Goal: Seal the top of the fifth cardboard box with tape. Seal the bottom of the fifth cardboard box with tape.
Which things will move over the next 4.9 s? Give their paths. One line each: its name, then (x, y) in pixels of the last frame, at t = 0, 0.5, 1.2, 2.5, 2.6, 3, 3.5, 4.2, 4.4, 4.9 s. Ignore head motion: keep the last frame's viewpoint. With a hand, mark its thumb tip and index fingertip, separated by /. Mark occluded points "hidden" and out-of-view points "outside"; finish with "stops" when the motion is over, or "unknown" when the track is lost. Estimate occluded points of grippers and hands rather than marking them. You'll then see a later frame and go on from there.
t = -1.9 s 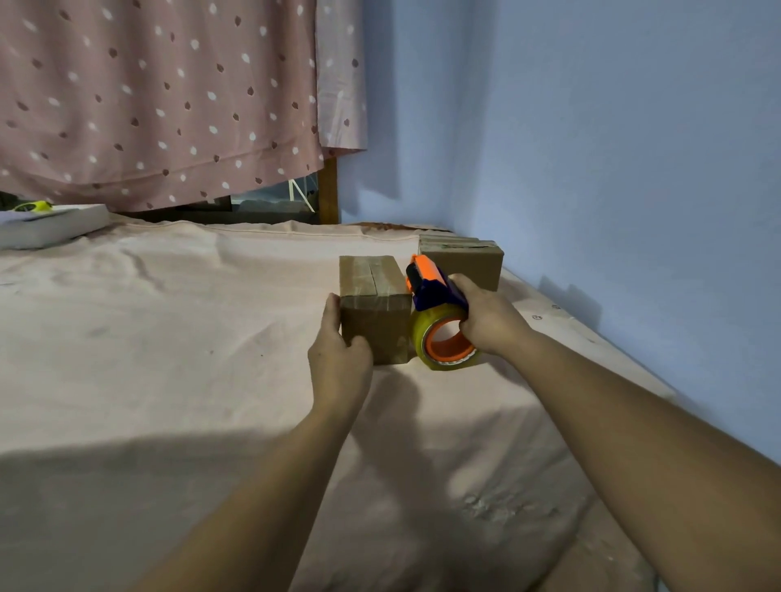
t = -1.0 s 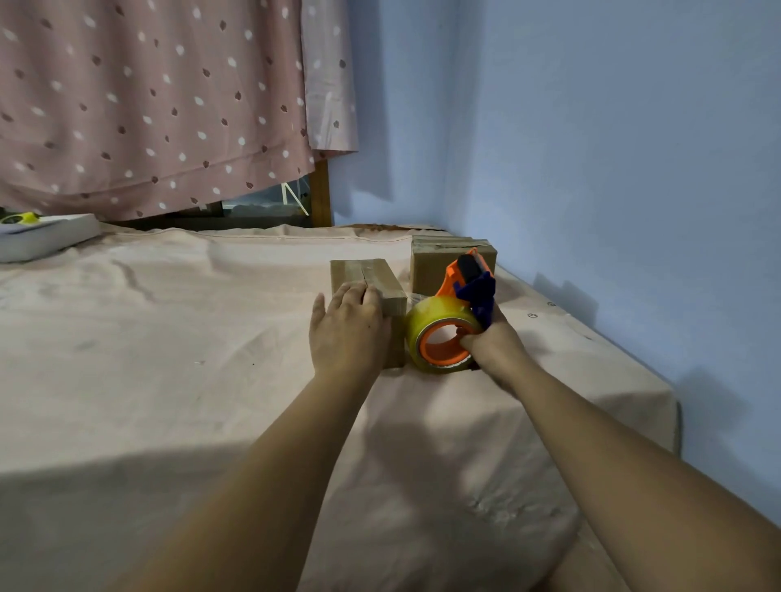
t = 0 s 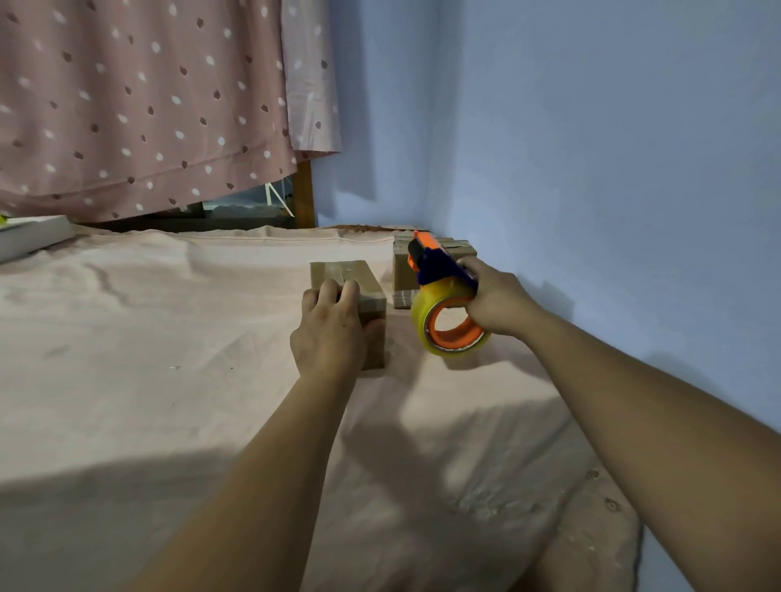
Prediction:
blue and orange tape dispenser with tape roll: (447, 295) (453, 315) (457, 321) (458, 310) (461, 307) (465, 288) (469, 326) (467, 340) stops
left hand: (382, 314)/(350, 283) (374, 318)/(350, 286) (377, 315)/(350, 286) (390, 335)/(396, 267) (390, 340)/(387, 286) (391, 343)/(386, 298) (393, 340)/(399, 280) (377, 330)/(368, 292) (382, 314)/(369, 292) (302, 305)/(315, 287)
right hand: (468, 301)/(451, 261) (480, 318)/(456, 288) (484, 316)/(457, 288) (470, 298)/(448, 281) (474, 293)/(452, 278) (476, 274)/(464, 259) (491, 307)/(490, 314) (471, 332)/(474, 314) (424, 264)/(410, 251) (376, 286)/(360, 288)

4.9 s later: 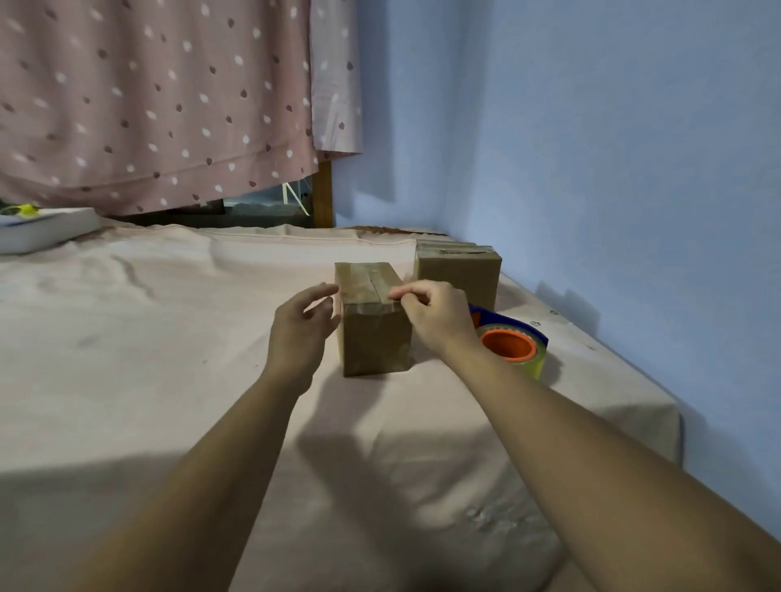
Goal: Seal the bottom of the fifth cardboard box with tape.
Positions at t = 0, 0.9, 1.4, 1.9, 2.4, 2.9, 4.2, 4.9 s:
left hand: (330, 306)/(344, 289) (336, 307)/(341, 287) (347, 299)/(350, 280) (349, 304)/(348, 281) (353, 306)/(350, 284) (344, 309)/(347, 283) (341, 308)/(345, 282) (336, 294)/(352, 283)
right hand: (405, 290)/(388, 291) (426, 296)/(393, 290) (431, 299)/(397, 289) (429, 300)/(397, 290) (427, 302)/(395, 289) (430, 296)/(394, 289) (411, 302)/(401, 287) (408, 312)/(404, 287)

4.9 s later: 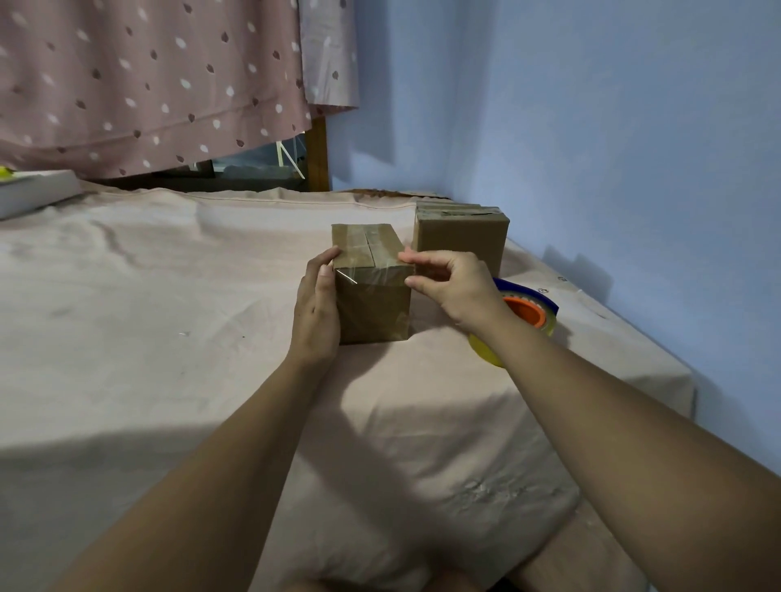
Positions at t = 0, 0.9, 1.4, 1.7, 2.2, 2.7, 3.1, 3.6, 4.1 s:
small brown cardboard box: (372, 283) (371, 284) (371, 284) (370, 283) (371, 281) (370, 278) (340, 286) (345, 280) (354, 282)
left hand: (325, 259)/(343, 246) (384, 269)/(382, 255) (382, 277)/(378, 261) (356, 269)/(376, 250) (362, 286)/(362, 247) (384, 279)/(361, 255) (376, 257)/(358, 254) (280, 247)/(287, 244) (324, 273)/(307, 241)
right hand: (406, 278)/(401, 250) (396, 270)/(399, 252) (394, 275)/(398, 252) (398, 276)/(398, 255) (399, 276)/(389, 247) (388, 267)/(392, 245) (406, 272)/(388, 243) (387, 266)/(372, 238) (326, 271)/(354, 247)

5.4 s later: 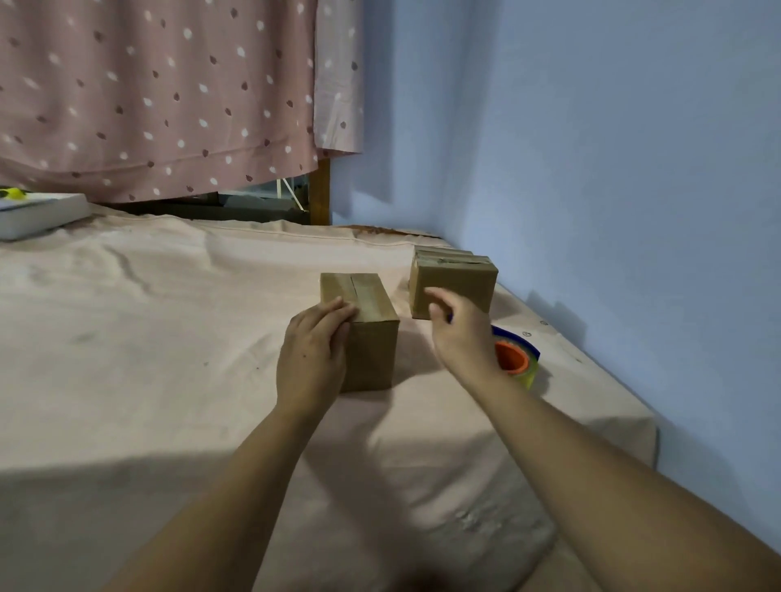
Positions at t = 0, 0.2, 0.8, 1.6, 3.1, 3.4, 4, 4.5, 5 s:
small brown cardboard box: (360, 331) (359, 333) (367, 320) (367, 320) (367, 320) (367, 320) (367, 320) (350, 313) (338, 319)
blue and orange tape dispenser with tape roll: (500, 355) (490, 358) (479, 328) (467, 297) (437, 282) (435, 294) (437, 312) (413, 313) (413, 310)
left hand: (342, 322)/(348, 304) (327, 330)/(345, 306) (405, 335)/(406, 293) (397, 278)/(403, 271) (329, 303)/(330, 304) (325, 308)/(330, 314) (329, 341)/(321, 341) (363, 299)/(340, 264) (365, 336)/(355, 286)
right hand: (433, 302)/(425, 284) (494, 334)/(486, 296) (493, 329)/(499, 315) (492, 315)/(496, 251) (478, 278)/(447, 240) (471, 299)/(449, 262) (453, 324)/(447, 287) (422, 325)/(428, 291) (428, 329)/(433, 294)

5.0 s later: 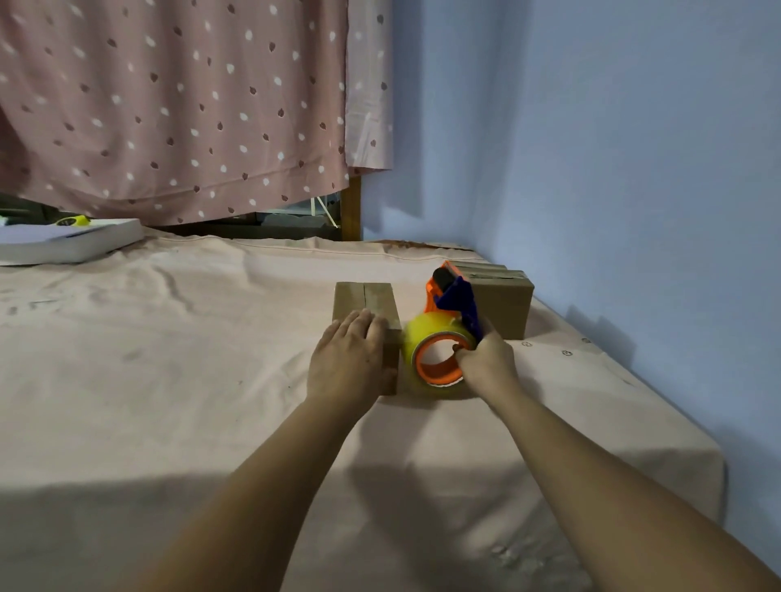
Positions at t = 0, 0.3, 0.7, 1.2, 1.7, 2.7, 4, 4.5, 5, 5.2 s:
blue and orange tape dispenser with tape roll: (444, 328) (450, 332) (473, 337) (472, 355) (489, 345) (472, 327) (513, 384) stops
left hand: (395, 356)/(384, 305) (381, 351)/(388, 308) (378, 342)/(386, 312) (378, 341)/(382, 315) (373, 337)/(380, 315) (406, 345)/(410, 297) (404, 358)/(417, 318) (352, 309)/(350, 268) (324, 328)/(336, 313) (333, 336)/(343, 323)
right hand: (460, 348)/(465, 311) (476, 343)/(463, 311) (490, 346)/(485, 309) (498, 345)/(475, 305) (508, 351)/(489, 310) (466, 302)/(440, 282) (525, 379)/(530, 374) (396, 318)/(384, 310) (404, 325)/(392, 315) (401, 324)/(389, 316)

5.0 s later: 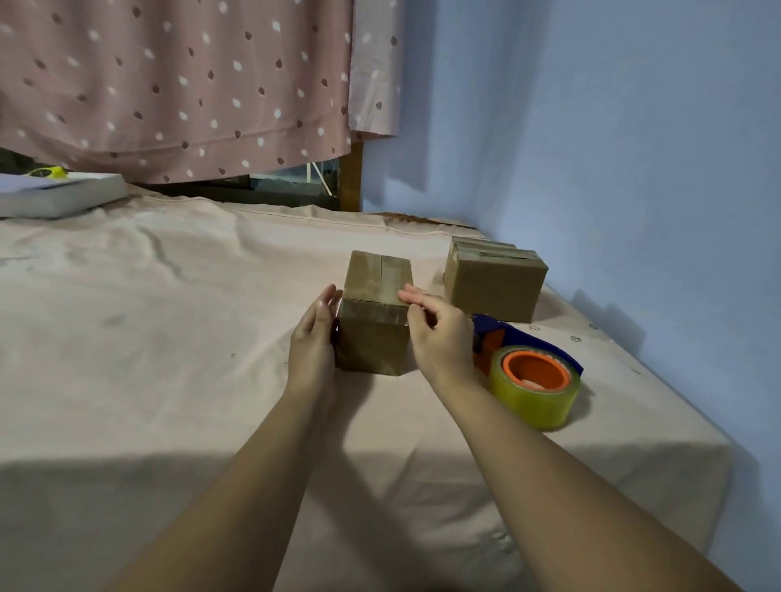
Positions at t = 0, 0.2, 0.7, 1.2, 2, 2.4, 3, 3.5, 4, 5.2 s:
left hand: (326, 301)/(339, 286) (335, 310)/(346, 298) (339, 301)/(355, 293) (352, 293)/(355, 274) (358, 297)/(354, 294) (349, 314)/(347, 300) (375, 302)/(348, 294) (373, 311)/(344, 295) stops
right hand: (413, 302)/(400, 291) (411, 301)/(396, 292) (410, 299)/(397, 293) (415, 296)/(405, 292) (403, 298)/(395, 293) (390, 308)/(396, 295) (398, 301)/(394, 293) (399, 320)/(393, 291) (417, 317)/(394, 294) (373, 335)/(391, 297)

